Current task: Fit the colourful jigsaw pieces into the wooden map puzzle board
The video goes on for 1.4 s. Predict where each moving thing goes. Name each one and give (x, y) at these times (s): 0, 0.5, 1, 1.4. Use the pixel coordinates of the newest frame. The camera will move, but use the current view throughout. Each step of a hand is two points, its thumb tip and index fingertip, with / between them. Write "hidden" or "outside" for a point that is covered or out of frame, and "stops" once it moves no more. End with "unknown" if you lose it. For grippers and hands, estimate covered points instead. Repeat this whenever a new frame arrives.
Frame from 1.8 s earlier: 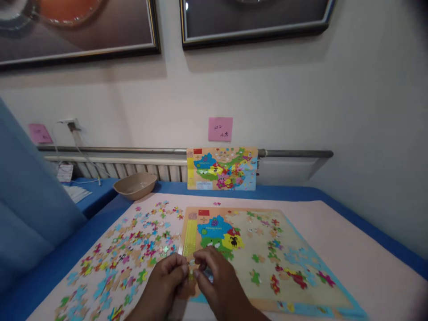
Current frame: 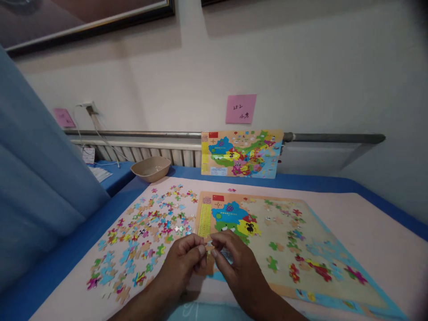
left hand: (210, 243)/(207, 252) (211, 253)/(207, 255) (209, 253)/(205, 255) (207, 255)/(203, 257)

